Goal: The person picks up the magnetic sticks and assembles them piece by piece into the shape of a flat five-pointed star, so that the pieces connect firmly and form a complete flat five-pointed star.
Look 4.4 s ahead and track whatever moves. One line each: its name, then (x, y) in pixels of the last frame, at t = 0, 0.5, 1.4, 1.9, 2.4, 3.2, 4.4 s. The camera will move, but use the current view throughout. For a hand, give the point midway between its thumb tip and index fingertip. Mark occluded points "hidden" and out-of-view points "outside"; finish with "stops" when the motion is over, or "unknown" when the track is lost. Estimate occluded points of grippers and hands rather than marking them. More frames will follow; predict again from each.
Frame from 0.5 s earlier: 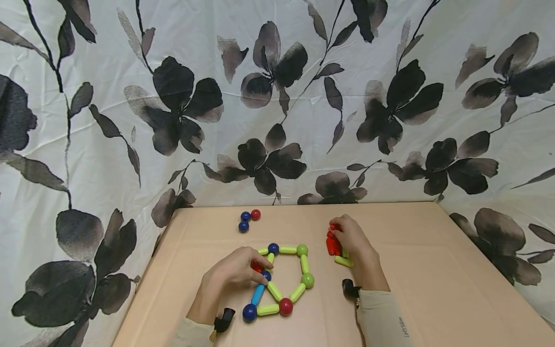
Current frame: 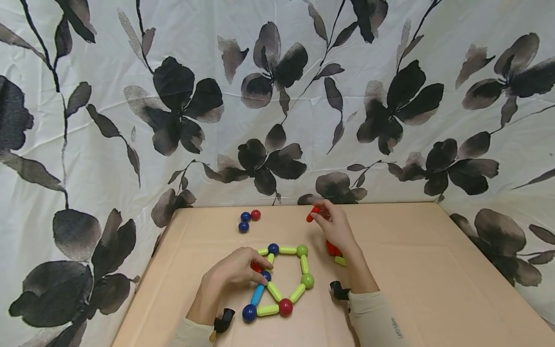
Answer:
red magnetic stick: (313, 214) (286, 226) (281, 236) stops
right hand: (311, 212) (284, 223) (280, 232) (275, 238) (276, 240) (286, 229) (329, 227)

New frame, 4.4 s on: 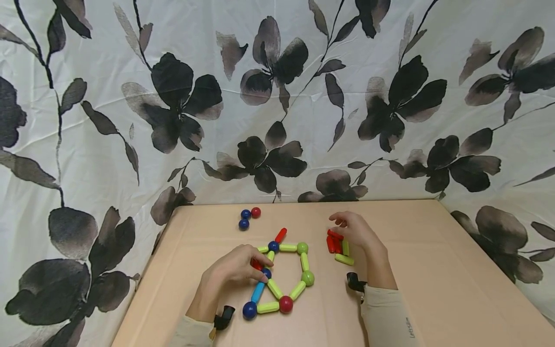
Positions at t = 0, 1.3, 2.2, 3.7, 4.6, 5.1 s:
red magnetic stick: (336, 234) (334, 228) (338, 218) (295, 233) stops
right hand: (330, 225) (331, 230) (333, 216) (290, 233) stops

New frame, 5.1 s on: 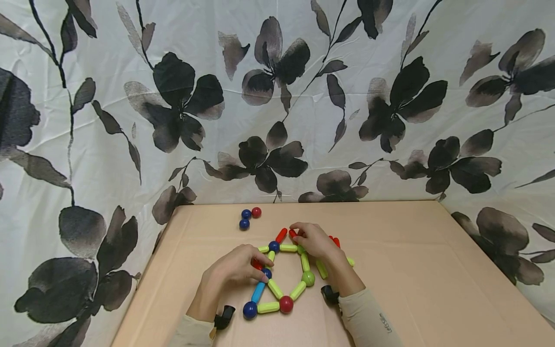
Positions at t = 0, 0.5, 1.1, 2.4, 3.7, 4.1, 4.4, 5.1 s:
dark blue magnetic ball: (244, 225) (244, 225) (244, 225) (284, 221) (290, 224) stops
right hand: (290, 235) (284, 228) (248, 224) (277, 223) (285, 224) (283, 230) (284, 230) (291, 226)

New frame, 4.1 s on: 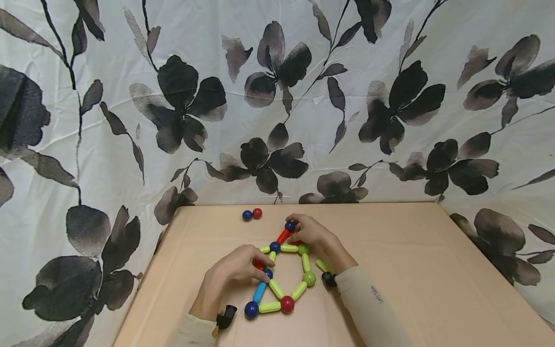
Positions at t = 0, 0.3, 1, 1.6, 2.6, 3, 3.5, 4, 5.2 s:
red magnetic stick: (283, 236) (283, 236) (283, 236) (283, 236) (276, 233) (261, 232) (255, 245) (250, 258) hidden
red magnetic stick: (296, 236) (296, 235) (296, 237) (296, 237) (289, 232) (272, 228) (262, 237) (257, 243) (256, 244)
dark blue magnetic ball: (290, 227) (290, 226) (290, 226) (290, 226) (282, 223) (262, 221) (248, 234) (241, 241) (241, 242)
lime green magnetic stick: (322, 266) (322, 266) (322, 266) (322, 266) (322, 266) (322, 266) (322, 266) (322, 266) (297, 230)
left hand: (270, 277) (270, 277) (270, 276) (271, 276) (267, 272) (268, 273) (263, 266) (261, 272) (262, 273)
right hand: (284, 231) (285, 230) (291, 226) (297, 246) (294, 266) (290, 253) (290, 255) (289, 255) (295, 231)

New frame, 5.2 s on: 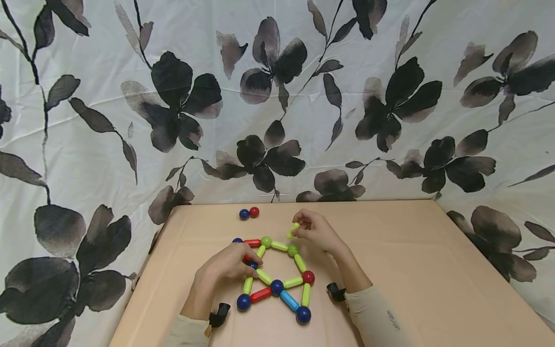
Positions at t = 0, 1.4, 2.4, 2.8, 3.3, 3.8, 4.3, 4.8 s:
lime green magnetic stick: (294, 229) (276, 235) stops
right hand: (292, 230) (277, 233) (296, 236) (309, 233) (330, 240) (336, 256) (335, 263) (336, 261)

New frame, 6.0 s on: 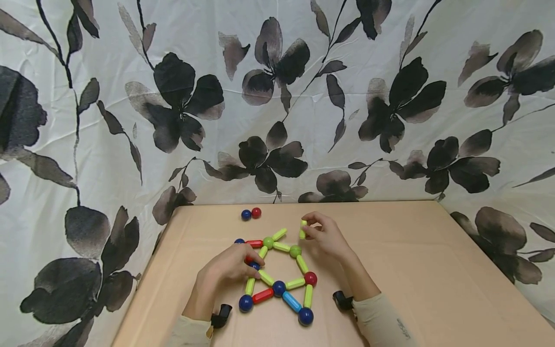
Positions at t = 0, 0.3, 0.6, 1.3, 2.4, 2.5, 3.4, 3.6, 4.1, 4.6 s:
lime green magnetic stick: (304, 229) (296, 232) (294, 237) (291, 237) (291, 238) (291, 238) hidden hidden hidden hidden
right hand: (301, 226) (293, 228) (290, 232) (288, 235) (282, 217) (277, 215) (243, 217) (243, 220) stops

